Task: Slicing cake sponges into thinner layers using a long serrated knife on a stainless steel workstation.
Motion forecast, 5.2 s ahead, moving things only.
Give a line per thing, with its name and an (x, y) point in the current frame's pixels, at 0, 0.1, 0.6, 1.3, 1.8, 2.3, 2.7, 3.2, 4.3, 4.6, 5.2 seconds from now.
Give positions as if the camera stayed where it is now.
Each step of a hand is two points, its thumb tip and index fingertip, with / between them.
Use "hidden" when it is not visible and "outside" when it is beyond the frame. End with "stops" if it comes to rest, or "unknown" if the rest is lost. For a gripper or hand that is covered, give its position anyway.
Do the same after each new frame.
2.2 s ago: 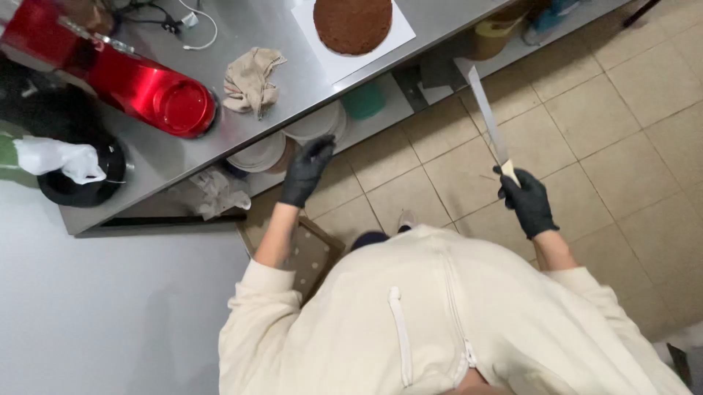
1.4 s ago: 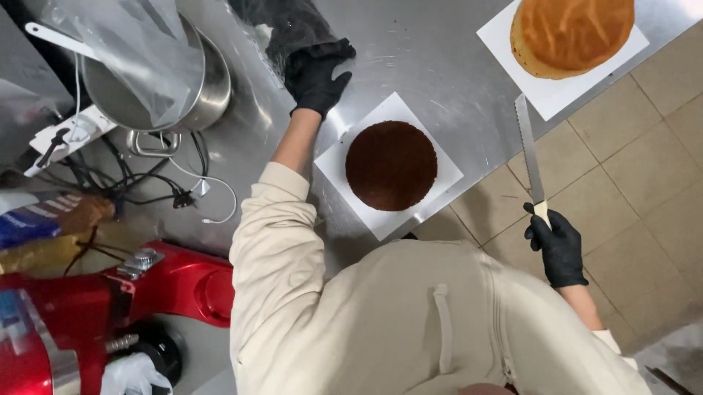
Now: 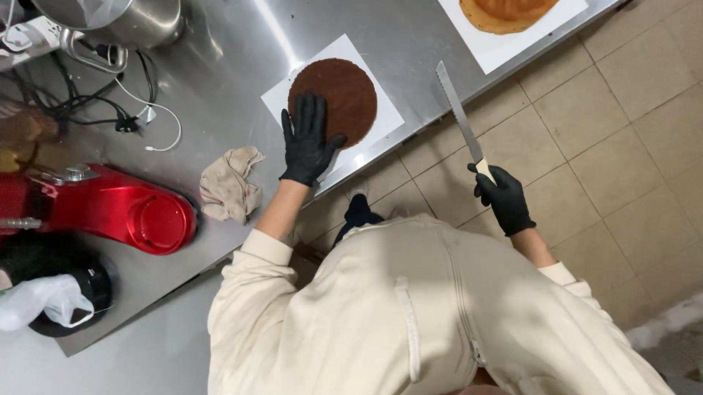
long serrated knife with cream handle: (465, 126) (468, 132) (481, 152) (443, 114) (389, 69) (386, 74) (381, 76) (401, 77) (429, 119) (425, 119) (415, 120)
round chocolate sponge cake: (333, 103) (333, 103) (333, 102) (333, 101) (332, 96) (335, 98) (335, 97) (336, 98) (362, 88) stops
white square cake board: (333, 108) (333, 108) (333, 105) (333, 108) (330, 102) (335, 106) (335, 108) (340, 107) (355, 101) stops
left hand: (344, 137)/(320, 98) (361, 138)/(342, 95) (364, 132)/(348, 92) (297, 113)/(281, 89) (281, 99)/(270, 78) (284, 95)/(281, 82) (286, 101)/(286, 82) (300, 97)/(286, 72) (378, 120)/(392, 80) stops
right hand: (479, 176)/(471, 167) (483, 182)/(476, 173) (491, 198)/(483, 188) (449, 159)/(444, 153) (392, 100)/(388, 94) (390, 104)/(387, 99) (384, 104)/(381, 103) (402, 106)/(398, 101) (441, 159)/(444, 140) (435, 159)/(439, 139) (420, 163)/(424, 143)

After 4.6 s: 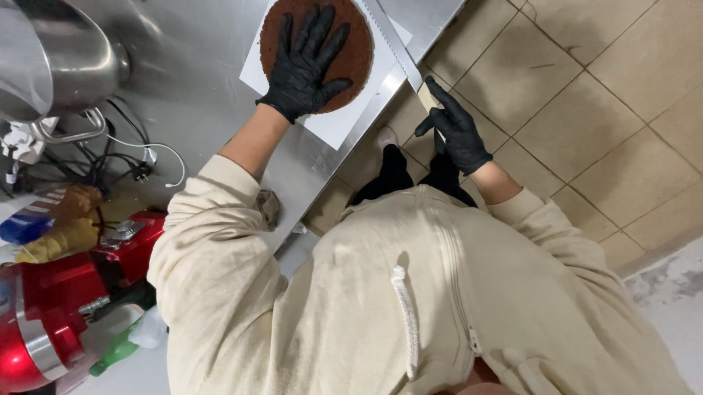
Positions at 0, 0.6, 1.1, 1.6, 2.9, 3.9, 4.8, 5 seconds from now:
right hand: (433, 110)/(432, 79) (417, 119)/(418, 88) (415, 120)/(416, 88) (416, 121)/(417, 89) (417, 126)/(419, 90) (412, 129)/(416, 92) (409, 129)/(412, 93) (410, 129)/(411, 94)

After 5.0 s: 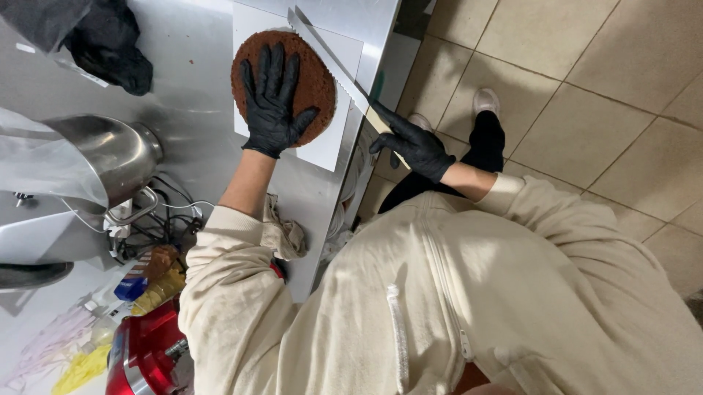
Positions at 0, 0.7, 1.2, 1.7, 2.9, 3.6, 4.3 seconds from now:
long serrated knife with cream handle: (348, 84) (348, 82) (346, 84) (333, 69) (333, 56) (348, 61) (340, 54)
round chocolate sponge cake: (283, 88) (283, 90) (283, 90) (284, 88) (283, 79) (294, 75) (291, 77)
white square cake board: (294, 88) (294, 88) (294, 88) (294, 88) (293, 76) (308, 75) (301, 74)
left hand: (320, 107)/(296, 57) (320, 108)/(295, 59) (319, 108)/(295, 59) (321, 108)/(297, 59) (317, 97)/(288, 50) (327, 72)/(288, 43) (315, 80)/(281, 37)
right hand: (382, 138)/(375, 102) (385, 135)/(378, 100) (380, 139)/(374, 101) (367, 125)/(360, 82) (371, 90)/(352, 55) (380, 104)/(365, 69) (378, 90)/(359, 59)

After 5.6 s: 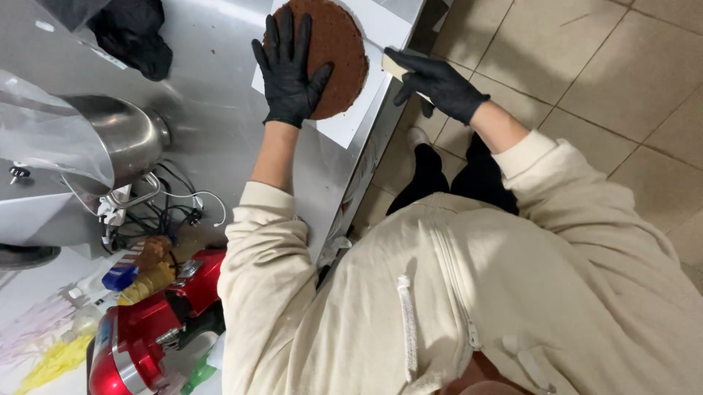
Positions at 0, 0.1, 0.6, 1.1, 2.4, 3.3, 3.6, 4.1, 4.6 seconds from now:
long serrated knife with cream handle: (371, 46) (386, 62) (378, 72) (371, 59) (366, 78) (365, 67) (366, 75) (365, 80) (361, 71)
round chocolate sponge cake: (314, 59) (315, 58) (321, 66) (318, 54) (315, 56) (316, 78) (314, 83) (309, 72) (304, 69)
white square cake board: (327, 59) (329, 57) (328, 65) (325, 57) (325, 58) (320, 76) (319, 81) (318, 73) (315, 71)
left hand: (332, 63)/(304, 18) (333, 63)/(304, 20) (340, 61)/(296, 32) (336, 60)/(293, 36) (310, 46)/(264, 29) (308, 105)/(278, 91) (331, 92)/(290, 59) (331, 78)/(285, 54) (324, 68)/(276, 36)
right hand: (402, 80)/(386, 52) (428, 97)/(415, 67) (408, 116)/(399, 82) (399, 98)/(387, 64) (390, 125)/(383, 89) (397, 113)/(388, 77) (400, 114)/(389, 80) (393, 123)/(386, 90) (393, 108)/(383, 76)

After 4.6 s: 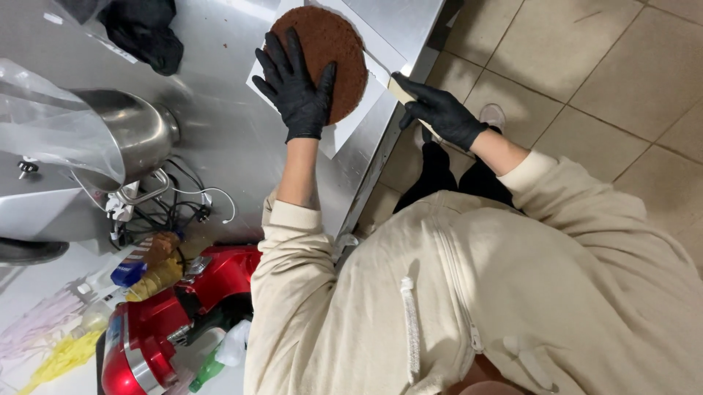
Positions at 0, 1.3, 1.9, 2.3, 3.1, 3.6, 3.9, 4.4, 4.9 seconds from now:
long serrated knife with cream handle: (375, 68) (360, 112) (361, 109) (362, 115) (347, 129) (322, 164) (284, 184) (265, 185) (265, 185)
left hand: (336, 64)/(287, 31) (339, 61)/(291, 31) (270, 99)/(248, 85) (276, 98)/(259, 81) (271, 105)/(253, 89) (197, 183)/(188, 158) (206, 201)/(203, 180) (285, 159)/(293, 141) (329, 150)/(315, 145)
right hand: (408, 107)/(397, 74) (384, 154)/(375, 120) (379, 145)/(370, 113) (380, 152)/(366, 120) (373, 161)/(360, 134) (360, 187)/(344, 163) (315, 211)/(297, 186) (374, 8)/outside outside

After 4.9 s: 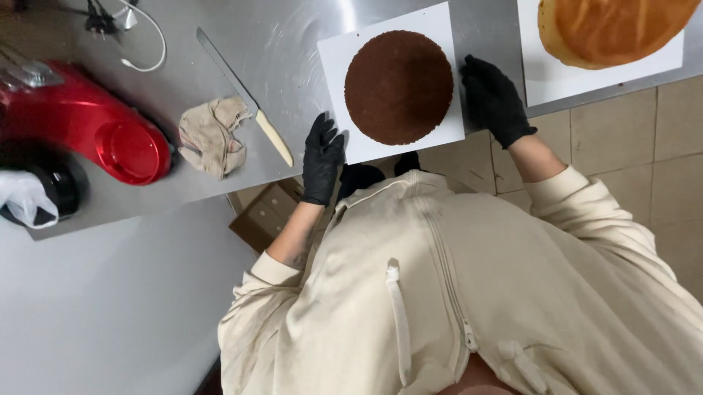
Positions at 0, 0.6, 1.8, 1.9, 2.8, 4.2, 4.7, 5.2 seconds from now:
long serrated knife with cream handle: (246, 99) (246, 99) (246, 99) (246, 99) (246, 99) (246, 99) (238, 107) (308, 85)
thin chocolate sponge layer: hidden hidden hidden hidden (398, 82) (361, 7) stops
left hand: (340, 140)/(327, 119) (359, 130)/(352, 115) (353, 46)/(361, 19) (338, 64)/(342, 40) (374, 146)/(403, 110) unknown
right hand: (468, 83)/(464, 60) (446, 46)/(440, 26) (440, 147)/(433, 139) (455, 136)/(448, 127) (459, 85)/(452, 68) (459, 109)/(456, 100) (328, 153)/(318, 142) (355, 154)/(350, 135)

